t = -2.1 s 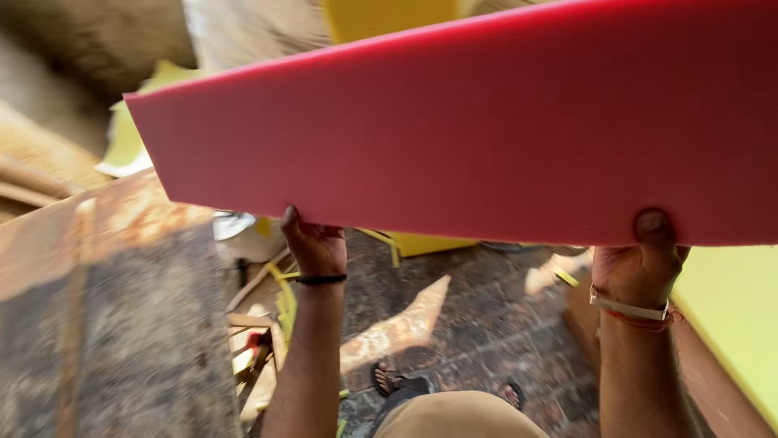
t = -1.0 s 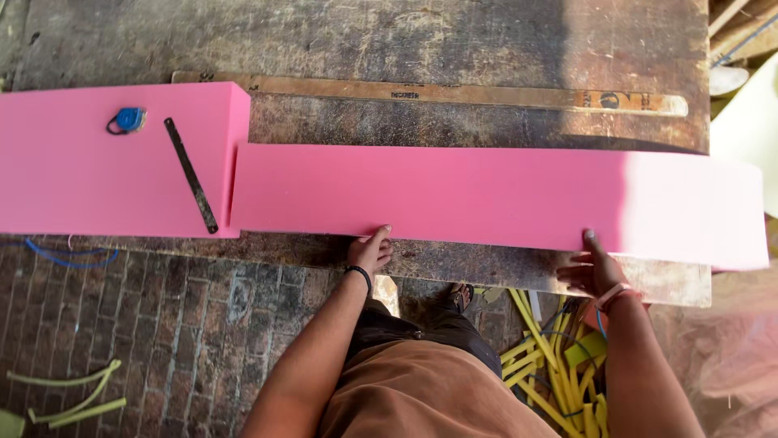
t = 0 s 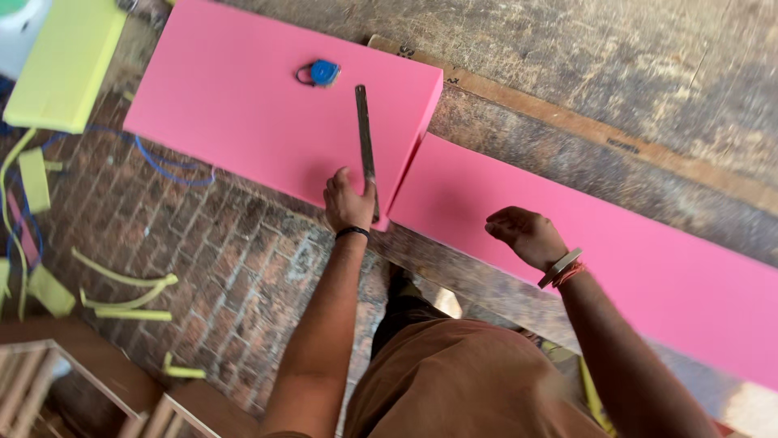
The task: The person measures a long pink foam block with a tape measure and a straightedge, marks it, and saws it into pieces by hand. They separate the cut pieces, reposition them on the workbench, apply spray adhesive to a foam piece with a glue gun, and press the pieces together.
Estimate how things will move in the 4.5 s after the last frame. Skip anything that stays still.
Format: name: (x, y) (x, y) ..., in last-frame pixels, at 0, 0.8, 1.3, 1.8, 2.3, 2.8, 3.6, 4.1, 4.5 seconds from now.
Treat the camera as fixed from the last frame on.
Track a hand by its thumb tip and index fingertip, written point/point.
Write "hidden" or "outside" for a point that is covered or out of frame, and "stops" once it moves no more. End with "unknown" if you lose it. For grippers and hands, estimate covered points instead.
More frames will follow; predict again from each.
blue tape measure: (322, 73) (328, 69) (448, 184) (413, 140) (414, 139) (416, 140) (411, 149) stops
metal saw blade: (367, 152) (482, 163) (511, 204) (615, 207) (602, 197) (605, 205) (573, 305) (575, 299) (573, 315)
left hand: (371, 181)/(347, 172) (368, 101)/(362, 64) (466, 178)/(475, 169) (419, 151)/(419, 149) (421, 151)/(420, 151) (420, 153)/(421, 154) (418, 157)/(420, 156) (416, 160)/(418, 160) (414, 162)/(416, 162)
right hand: (489, 227)/(491, 222) (458, 179)/(452, 178) (478, 203)/(475, 203) (578, 219)/(583, 215) (581, 209)/(590, 211) (586, 209)/(595, 212) (571, 303)/(589, 287) (578, 293)/(590, 277) (573, 316)/(582, 298)

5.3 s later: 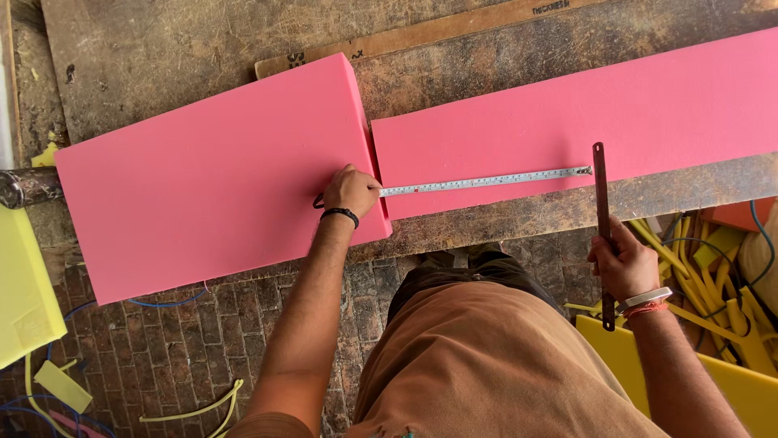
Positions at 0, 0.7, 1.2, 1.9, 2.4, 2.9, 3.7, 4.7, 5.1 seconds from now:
blue tape measure: (363, 192) (365, 199) (364, 203) (311, 185) (307, 203) stops
metal saw blade: (603, 234) (604, 237) (607, 239) (651, 112) outside (735, 99) (572, 220) (601, 143) (587, 185)
long brown straightedge: (547, 7) (547, 7) (547, 7) (547, 7) (549, 27) (647, 97) (513, 165) (498, 185) (501, 197)
left hand: (376, 190)/(378, 192) (372, 196)/(377, 194) (376, 203)/(376, 203) (323, 178)/(319, 174) (327, 175)/(300, 157) (454, 138)/(430, 113) (548, 156)/(537, 111) (547, 168)/(534, 117) (549, 172)/(534, 120)
right hand: (595, 242)/(600, 215) (598, 243)/(604, 219) (601, 244)/(604, 218) (641, 128)/(653, 115) (586, 18)/outside (692, 112)/(737, 91) (558, 226)/(588, 219) (597, 157)/(586, 163) (578, 210)/(573, 195)

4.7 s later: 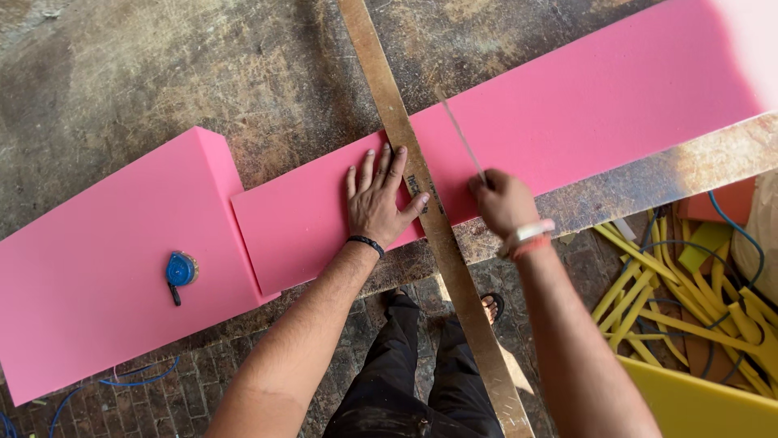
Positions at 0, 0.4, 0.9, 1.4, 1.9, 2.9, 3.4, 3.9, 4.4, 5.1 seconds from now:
metal saw blade: (474, 162) (467, 209) (444, 250) (441, 251) (457, 248) (457, 97) (457, 106) (458, 110) (481, 161) (489, 181)
long brown straightedge: (430, 213) (437, 226) (428, 221) (422, 233) (444, 230) (436, 211) (434, 209) (435, 214) (442, 226) (446, 231)
left hand: (428, 196)/(401, 146) (429, 201)/(405, 149) (411, 196)/(382, 148) (410, 196)/(385, 148) (423, 207)/(400, 152) (425, 199)/(403, 150) (424, 202)/(401, 152) (426, 203)/(402, 151) stops
right hand: (472, 178)/(468, 185) (462, 237)/(457, 221) (445, 255)/(449, 242) (435, 262)/(444, 237) (457, 263)/(463, 230) (433, 133)/(458, 120) (434, 139)/(460, 126) (433, 139)/(460, 126) (456, 202)/(477, 179) (482, 223)/(495, 189)

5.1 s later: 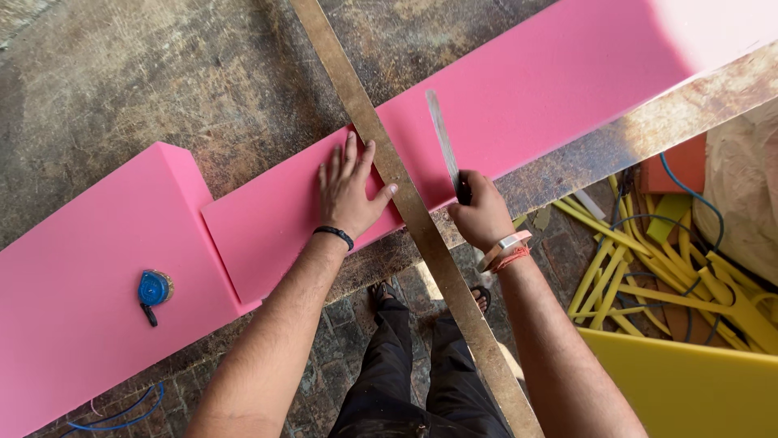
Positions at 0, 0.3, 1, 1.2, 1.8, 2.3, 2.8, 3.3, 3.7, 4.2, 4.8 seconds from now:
metal saw blade: (451, 164) (431, 166) (430, 171) (409, 166) (389, 149) (478, 310) (479, 179) (604, 82) (469, 114) (384, 117) (392, 133)
long brown straightedge: (416, 217) (413, 203) (414, 215) (415, 215) (412, 215) (421, 228) (443, 211) (588, 142) (596, 147) stops
left hand: (394, 188)/(369, 139) (416, 215)/(371, 134) (416, 222)/(371, 137) (415, 221)/(371, 139) (398, 204)/(366, 130) (414, 221)/(368, 137) (402, 172)/(355, 127) (393, 179)/(369, 139) (392, 177)/(368, 139) stops
right hand: (449, 204)/(459, 171) (438, 204)/(442, 193) (452, 225)/(457, 206) (435, 222)/(436, 191) (407, 190)/(405, 157) (506, 366)/(502, 332) (490, 252)/(477, 250) (616, 142)/(620, 143) (493, 172)/(496, 162) (405, 162)/(403, 133) (417, 189)/(412, 159)

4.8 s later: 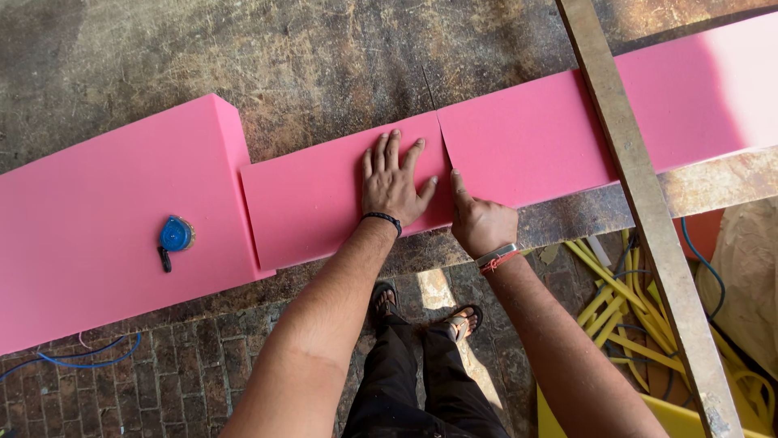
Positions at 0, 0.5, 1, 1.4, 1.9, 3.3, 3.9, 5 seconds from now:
metal saw blade: (444, 140) (471, 245) (499, 310) (452, 138) (446, 141) (490, 298) (457, 174) (497, 301)
right hand: (456, 200)/(458, 170) (484, 305)/(483, 274) (511, 385)/(520, 355) (465, 199)/(468, 167) (458, 192)/(458, 166) (503, 373)/(511, 343) (466, 232)/(471, 206) (516, 380)/(517, 348)

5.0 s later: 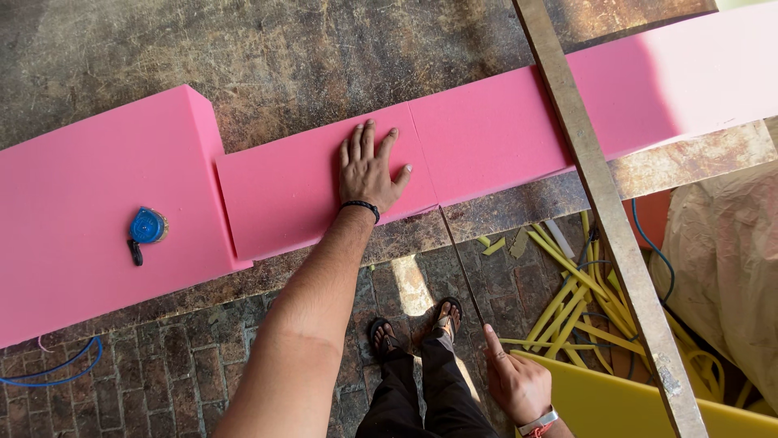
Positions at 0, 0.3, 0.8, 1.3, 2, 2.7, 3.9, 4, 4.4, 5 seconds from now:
short pink foam piece: hidden hidden hidden (321, 182) (325, 167) (367, 206) (281, 131) (284, 135) (271, 75) (285, 141)
metal saw blade: (468, 282) (435, 210) (396, 70) (444, 234) (361, 204) (311, 22) outside outside stops
left hand: (406, 166)/(391, 128) (405, 164)/(388, 126) (404, 168)/(387, 128) (406, 167)/(388, 128) (351, 231)/(340, 199) (335, 207)/(319, 187) (250, 157)/(251, 173) (253, 159)/(254, 170) (237, 153)/(208, 129) (239, 186)/(224, 168)
right hand: (487, 356)/(488, 324) (458, 281)/(463, 254) (424, 170)/(425, 148) (465, 300)/(462, 270) (458, 219)/(464, 218) (458, 122)/(455, 124) (369, 132)/(366, 100) (343, 144)/(337, 116) (331, 48)/(314, 77) (319, 157)/(333, 126)

